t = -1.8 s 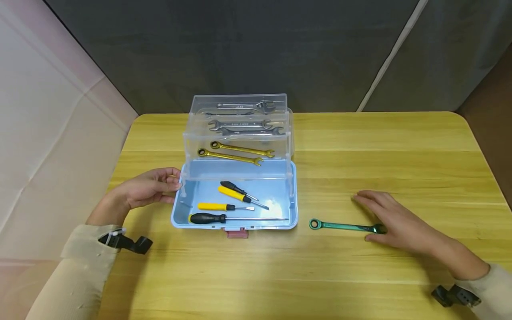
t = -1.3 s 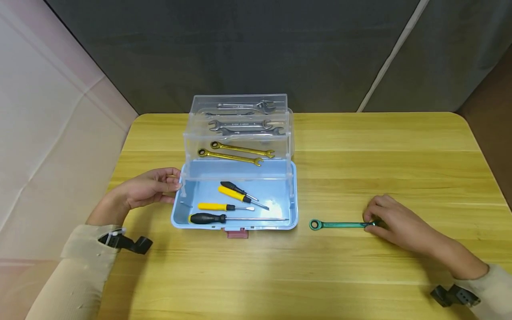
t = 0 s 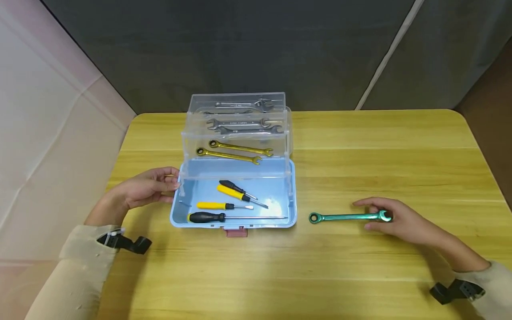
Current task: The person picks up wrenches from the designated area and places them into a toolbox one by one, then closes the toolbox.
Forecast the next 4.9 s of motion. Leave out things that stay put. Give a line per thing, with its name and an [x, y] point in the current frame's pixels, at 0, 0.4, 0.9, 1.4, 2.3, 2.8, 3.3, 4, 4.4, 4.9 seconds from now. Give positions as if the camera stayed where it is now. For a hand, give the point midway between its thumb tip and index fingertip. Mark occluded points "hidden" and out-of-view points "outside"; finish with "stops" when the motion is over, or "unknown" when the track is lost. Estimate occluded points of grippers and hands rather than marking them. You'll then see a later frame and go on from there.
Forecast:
green ratchet wrench: [350, 217] [350, 216] [351, 213] [356, 195] [324, 165] [295, 157] [273, 153] [252, 160] [245, 159] [243, 161]
right hand: [347, 214] [346, 215] [349, 212] [355, 196] [323, 169] [296, 160] [273, 153] [248, 160] [250, 155] [254, 163]

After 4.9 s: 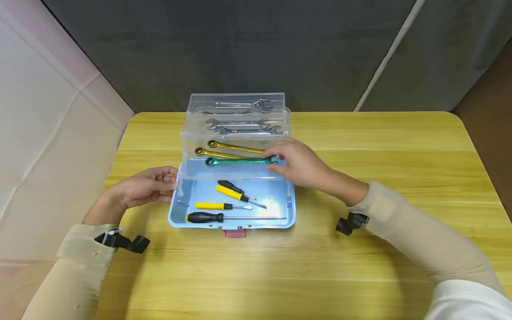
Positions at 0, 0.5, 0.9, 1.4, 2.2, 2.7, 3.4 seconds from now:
left hand: [170, 183] [170, 183] [170, 183] [169, 182] [163, 126] [176, 126] [184, 137]
right hand: [253, 163] [255, 168] [256, 169] [255, 168] [289, 108] [284, 124] [272, 130]

